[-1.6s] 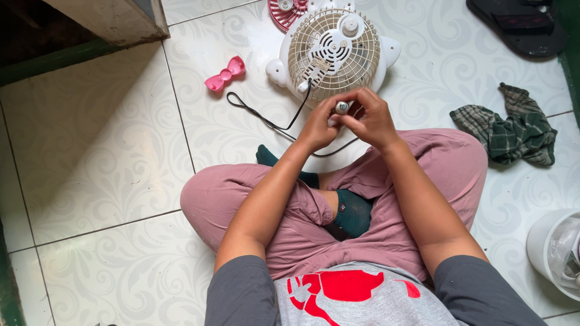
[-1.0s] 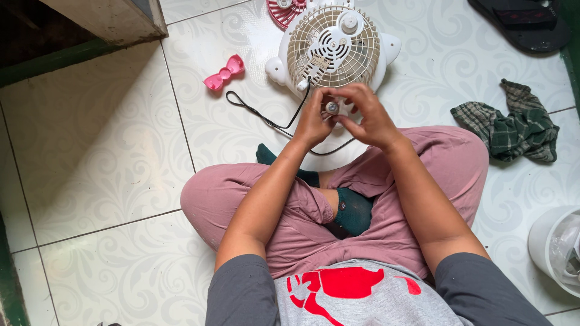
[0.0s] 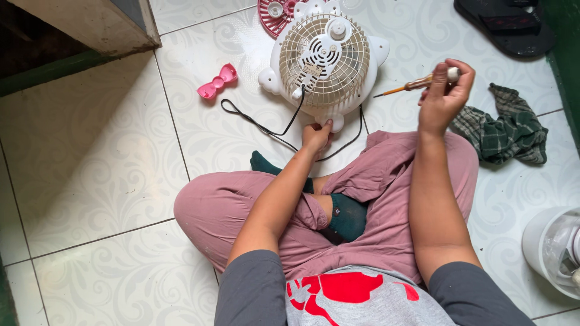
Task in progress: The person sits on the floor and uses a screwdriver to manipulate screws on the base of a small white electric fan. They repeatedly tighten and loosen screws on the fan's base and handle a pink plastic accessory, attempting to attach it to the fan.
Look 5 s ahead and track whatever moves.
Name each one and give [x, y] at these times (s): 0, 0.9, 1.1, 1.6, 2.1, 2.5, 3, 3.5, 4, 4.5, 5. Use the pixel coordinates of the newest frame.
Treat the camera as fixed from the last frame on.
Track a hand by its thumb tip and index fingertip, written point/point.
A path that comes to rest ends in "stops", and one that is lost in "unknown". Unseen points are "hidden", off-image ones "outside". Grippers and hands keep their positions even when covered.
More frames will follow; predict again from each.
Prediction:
screwdriver with orange shaft: [419, 83] [355, 94] [350, 98] [338, 111] [333, 105] [338, 110] [335, 115] stops
left hand: [331, 120]/[329, 129] [324, 107]/[329, 110] [323, 107]/[326, 106] [320, 115]/[325, 115] [307, 116]/[310, 109] [313, 135]/[317, 120] [314, 136]/[318, 118] [311, 138]/[318, 118] [324, 130]/[323, 118] [333, 119]/[335, 107] [336, 123]/[338, 104]
right hand: [439, 65]/[443, 65] [353, 91]/[360, 75] [346, 96]/[354, 78] [332, 117]/[331, 92] [324, 109]/[325, 87] [332, 111]/[332, 93] [333, 120]/[328, 104] [335, 118]/[333, 100] [325, 115]/[341, 109] [333, 115]/[330, 96] [327, 119]/[342, 106]

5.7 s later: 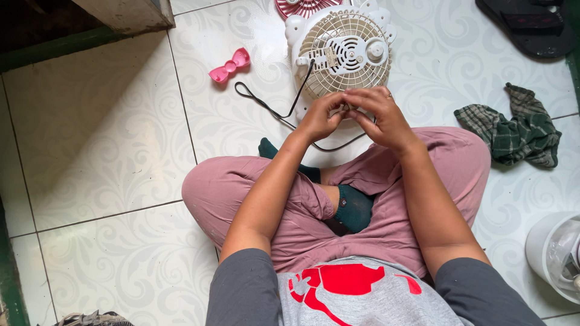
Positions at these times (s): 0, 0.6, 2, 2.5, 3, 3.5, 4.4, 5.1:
screwdriver with orange shaft: [346, 108] [347, 106] [347, 105] [352, 100] [344, 108] [352, 107] [355, 105] [358, 111]
left hand: [348, 114]/[354, 95] [347, 112]/[351, 93] [337, 113]/[342, 103] [323, 122]/[328, 118] [352, 114]/[349, 99] [314, 117]/[320, 109] [321, 118]/[317, 103] [320, 122]/[312, 92]
right hand: [350, 115]/[348, 94] [353, 115]/[347, 96] [354, 110]/[346, 93] [342, 103]/[359, 94] [351, 116]/[344, 96] [354, 111]/[352, 95] [356, 113]/[346, 107] [353, 113]/[359, 109]

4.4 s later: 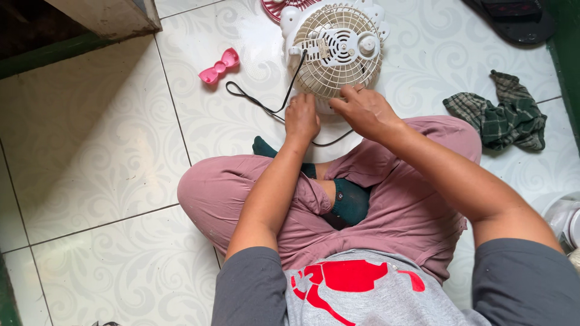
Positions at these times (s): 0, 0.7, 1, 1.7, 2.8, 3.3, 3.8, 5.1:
screwdriver with orange shaft: [346, 101] [350, 107] [350, 108] [348, 112] [346, 115] [345, 121] [347, 123] [348, 116]
left hand: [313, 117]/[309, 101] [313, 121]/[303, 91] [320, 127]/[314, 103] [329, 122]/[330, 108] [340, 118]/[344, 107] stops
right hand: [348, 109]/[338, 103] [345, 109]/[351, 105] [355, 112]/[345, 110] [338, 111]/[358, 109] [352, 133]/[350, 117] [345, 136]/[357, 125] [344, 135]/[359, 123] [351, 138]/[351, 119]

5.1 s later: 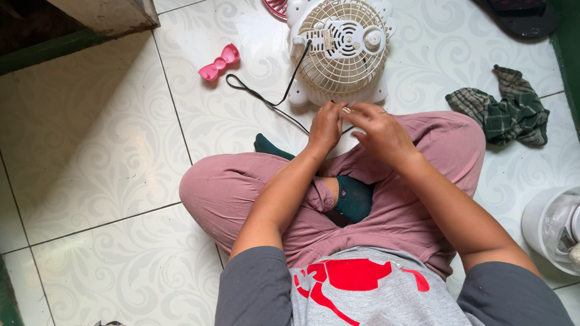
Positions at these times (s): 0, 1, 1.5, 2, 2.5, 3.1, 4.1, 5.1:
screwdriver with orange shaft: [348, 111] [347, 117] [347, 115] [347, 116] [347, 119] [345, 115] [332, 107] [322, 107]
left hand: [341, 117]/[345, 104] [340, 105]/[352, 115] [341, 106]/[349, 112] [339, 106]/[351, 112] [341, 107]/[350, 114] [333, 106]/[344, 108] [321, 102]/[331, 101] [313, 100]/[322, 100]
right hand: [352, 134]/[353, 115] [349, 140]/[350, 125] [354, 137]/[351, 121] [350, 130]/[354, 121] [349, 131]/[359, 124] [346, 125]/[360, 119] [334, 119]/[345, 110] [324, 119]/[335, 108]

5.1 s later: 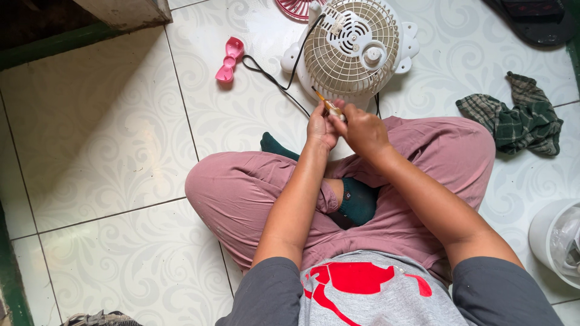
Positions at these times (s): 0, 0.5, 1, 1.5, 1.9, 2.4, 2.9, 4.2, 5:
screwdriver with orange shaft: [331, 108] [345, 88] [377, 108] [354, 112] [345, 111] [334, 119] [344, 120] [344, 90] [336, 113]
left hand: [323, 101]/[331, 101] [314, 104]/[319, 104] [346, 113]/[343, 113] [327, 114]/[325, 110] [320, 109]/[316, 104] [322, 114]/[328, 111] [326, 107]/[335, 113] [316, 104]/[316, 101] [322, 107]/[338, 104]
right hand: [332, 120]/[344, 109] [357, 98]/[355, 90] [390, 111]/[388, 101] [359, 121]/[355, 110] [350, 122]/[346, 111] [328, 128]/[319, 120] [342, 129]/[336, 113] [331, 96]/[355, 84] [332, 123]/[345, 111]

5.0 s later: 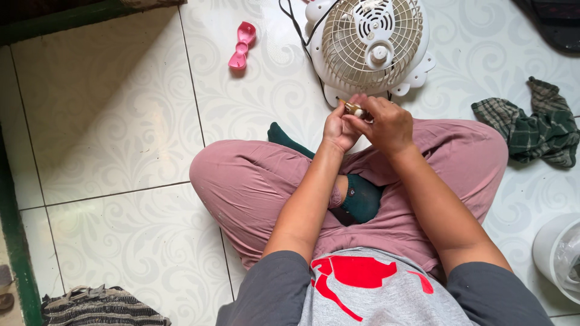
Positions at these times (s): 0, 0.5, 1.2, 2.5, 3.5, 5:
screwdriver with orange shaft: [353, 109] [354, 109] [351, 106] [351, 105] [359, 110] [428, 94]
left hand: [338, 102]/[355, 100] [341, 102]/[353, 101] [341, 102]/[352, 99] [336, 105]/[348, 103] [345, 104]/[355, 104] [369, 106]/[370, 104]
right hand: [349, 119]/[363, 107] [349, 119]/[370, 112] [350, 117]/[358, 102] [354, 114]/[370, 112] [354, 121]/[369, 101] [447, 78]/[453, 87]

